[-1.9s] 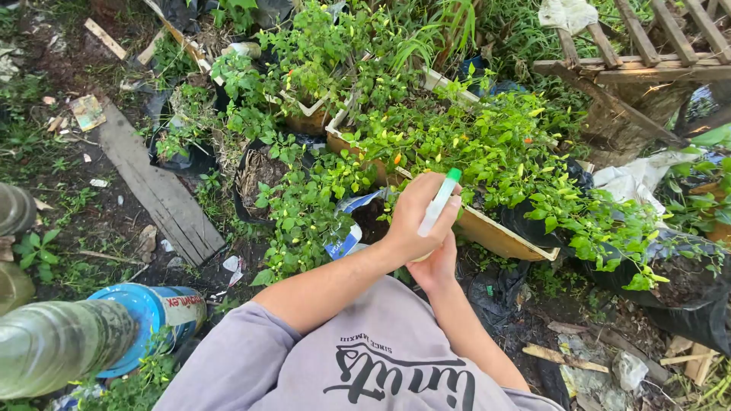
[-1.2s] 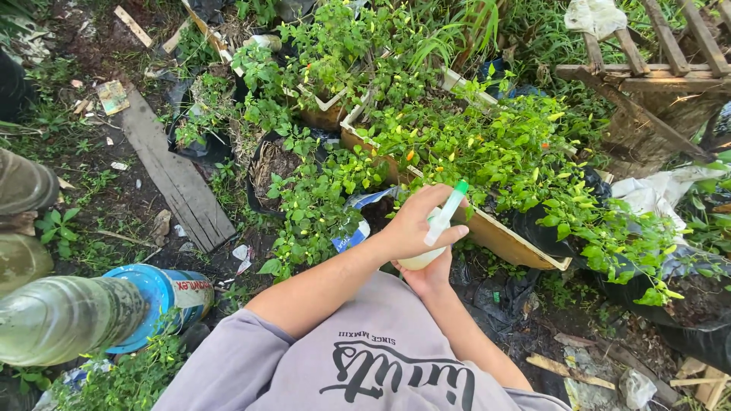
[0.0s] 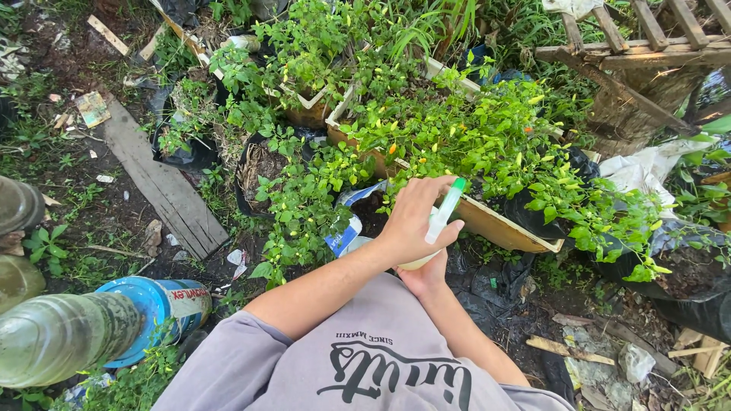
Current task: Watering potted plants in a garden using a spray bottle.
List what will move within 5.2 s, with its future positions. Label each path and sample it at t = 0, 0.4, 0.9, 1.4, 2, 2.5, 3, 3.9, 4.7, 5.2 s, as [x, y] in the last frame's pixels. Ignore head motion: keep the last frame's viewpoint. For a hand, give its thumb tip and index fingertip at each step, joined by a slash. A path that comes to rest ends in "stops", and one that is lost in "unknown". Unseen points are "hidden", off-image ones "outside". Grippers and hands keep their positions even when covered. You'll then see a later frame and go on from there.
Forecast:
white spray bottle with green nozzle: [429, 237] [431, 235] [431, 232] [429, 230] [429, 232] [419, 225] [397, 234] [405, 238] [426, 246] [432, 248]
left hand: [458, 228]/[453, 179] [460, 225]/[454, 187] [459, 220]/[452, 170] [456, 216]/[450, 171] [459, 216]/[453, 184] [429, 192]/[429, 178] [371, 185]/[378, 192] [386, 186]/[387, 187] [421, 196]/[425, 197] [435, 199]/[436, 199]
right hand: [441, 227]/[412, 216] [445, 224]/[415, 214] [445, 222]/[415, 212] [444, 221]/[413, 210] [445, 224]/[415, 216] [443, 231]/[415, 226] [438, 241]/[412, 244] [444, 247]/[418, 250] [461, 264]/[434, 261] [465, 269]/[436, 263]

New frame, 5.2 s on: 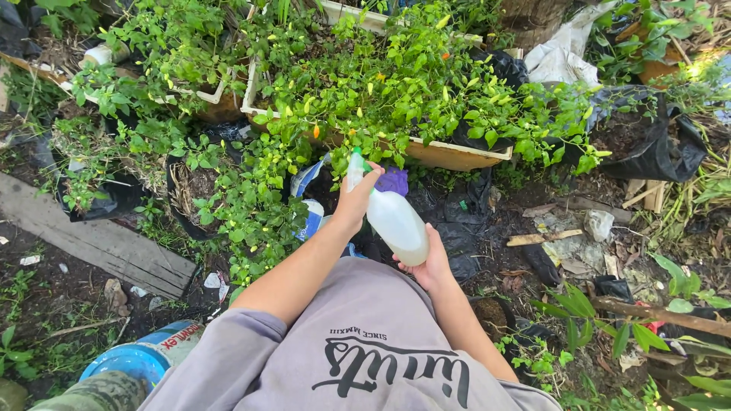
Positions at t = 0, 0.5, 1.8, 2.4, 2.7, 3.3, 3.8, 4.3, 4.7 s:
white spray bottle with green nozzle: [393, 219] [407, 220] [456, 238] [476, 247] [483, 248] [458, 205] [451, 216] [468, 256] [484, 253]
left hand: [377, 172]/[378, 170] [405, 173]/[404, 173] [478, 192]/[472, 195] [509, 204]/[503, 206] [515, 204]/[512, 205] [451, 146]/[451, 152] [456, 159]/[456, 165] [498, 207]/[497, 209] [518, 203]/[511, 207]
right hand: [430, 225]/[402, 229] [441, 231]/[413, 232] [478, 263]/[450, 254] [493, 276]/[465, 262] [502, 276]/[475, 262] [498, 226]/[466, 222] [485, 240]/[454, 234] [488, 292]/[461, 275] [503, 286]/[475, 272]

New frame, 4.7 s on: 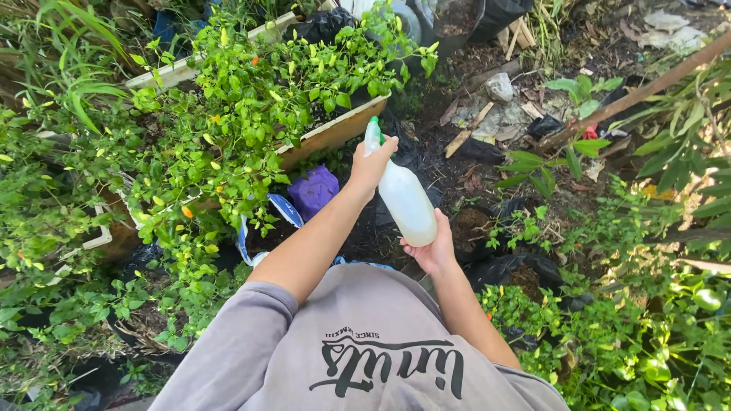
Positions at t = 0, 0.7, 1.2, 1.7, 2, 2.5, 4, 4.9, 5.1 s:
white spray bottle with green nozzle: [403, 196] [466, 196] [526, 234] [554, 248] [541, 268] [490, 332] [457, 284] [457, 291] [457, 291]
left hand: [394, 140]/[393, 146] [478, 151]/[477, 145] [560, 202]/[568, 196] [613, 232]/[626, 233] [602, 260]/[607, 267] [544, 315]/[544, 321] [479, 242]/[474, 248] [484, 253]/[481, 254] [485, 253]/[482, 255]
right hand: [438, 209]/[411, 215] [493, 211]/[464, 211] [532, 254]/[506, 238] [541, 275]/[530, 251] [521, 298]/[518, 273] [479, 370]/[475, 344] [474, 326]/[457, 312] stops

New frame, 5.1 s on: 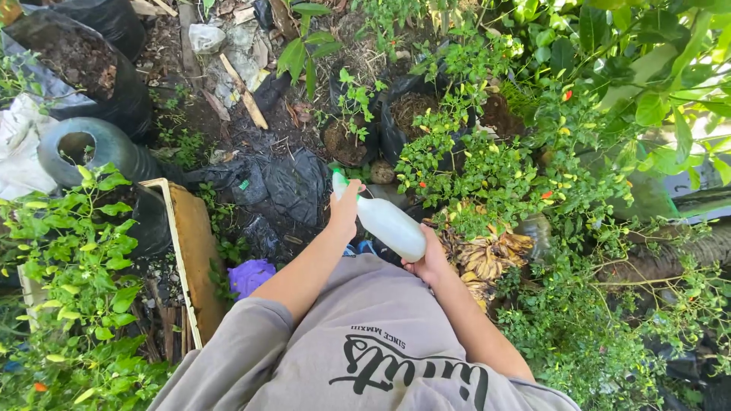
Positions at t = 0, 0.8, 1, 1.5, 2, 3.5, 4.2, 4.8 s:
white spray bottle with green nozzle: [385, 223] [389, 229] [388, 229] [391, 230] [396, 229] [447, 252] [450, 269] [500, 325]
left hand: [357, 182]/[358, 184] [363, 188]/[363, 192] [362, 189]/[362, 191] [367, 188]/[367, 189] [371, 186]/[371, 189] [430, 203]/[428, 207] [431, 226]/[431, 230] [486, 283]/[485, 279]
right hand: [423, 225]/[404, 233] [426, 231]/[408, 238] [428, 231]/[409, 237] [432, 232]/[413, 239] [435, 232]/[417, 240] [492, 271]/[467, 267] [493, 285]/[470, 285] [545, 348]/[519, 342]

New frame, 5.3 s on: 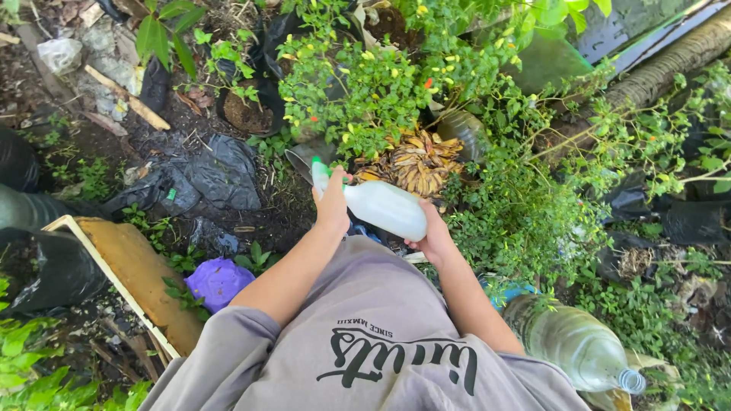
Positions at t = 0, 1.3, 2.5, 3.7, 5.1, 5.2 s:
white spray bottle with green nozzle: [378, 207] [369, 194] [378, 196] [382, 192] [414, 199] [419, 200]
left hand: [340, 169]/[339, 171] [331, 161]/[332, 160] [340, 156]/[343, 154] [350, 143]/[353, 152] [397, 150]/[393, 153] [403, 153]/[399, 154]
right hand: [425, 202]/[405, 208] [414, 187]/[394, 197] [423, 194]/[403, 199] [424, 196]/[402, 201] [453, 208]/[431, 210] [458, 210]/[436, 211]

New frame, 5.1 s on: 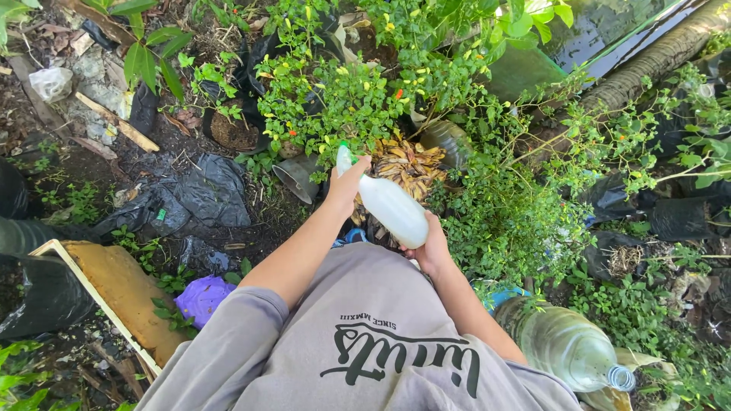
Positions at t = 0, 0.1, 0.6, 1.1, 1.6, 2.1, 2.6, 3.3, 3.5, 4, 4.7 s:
white spray bottle with green nozzle: [388, 205] [393, 207] [417, 216] [434, 225] [429, 230] [418, 236] [405, 235] [387, 235] [385, 233] [385, 231] [392, 234]
left hand: [368, 159]/[365, 163] [374, 161]/[371, 163] [400, 168]/[397, 173] [422, 178]/[418, 179] [406, 189]/[404, 187] [386, 201]/[385, 202] [369, 207]/[368, 208] [350, 208]/[354, 212] [348, 204]/[351, 208] [348, 202]/[350, 201] [353, 212]/[353, 209]
right hand: [427, 213]/[406, 216] [432, 214]/[412, 217] [454, 226]/[434, 229] [471, 235]/[447, 236] [470, 235]/[450, 237] [461, 233]/[442, 239] [448, 227]/[431, 236] [429, 224]/[414, 235] [426, 225]/[410, 236] [427, 223]/[409, 232] [433, 219]/[416, 225]

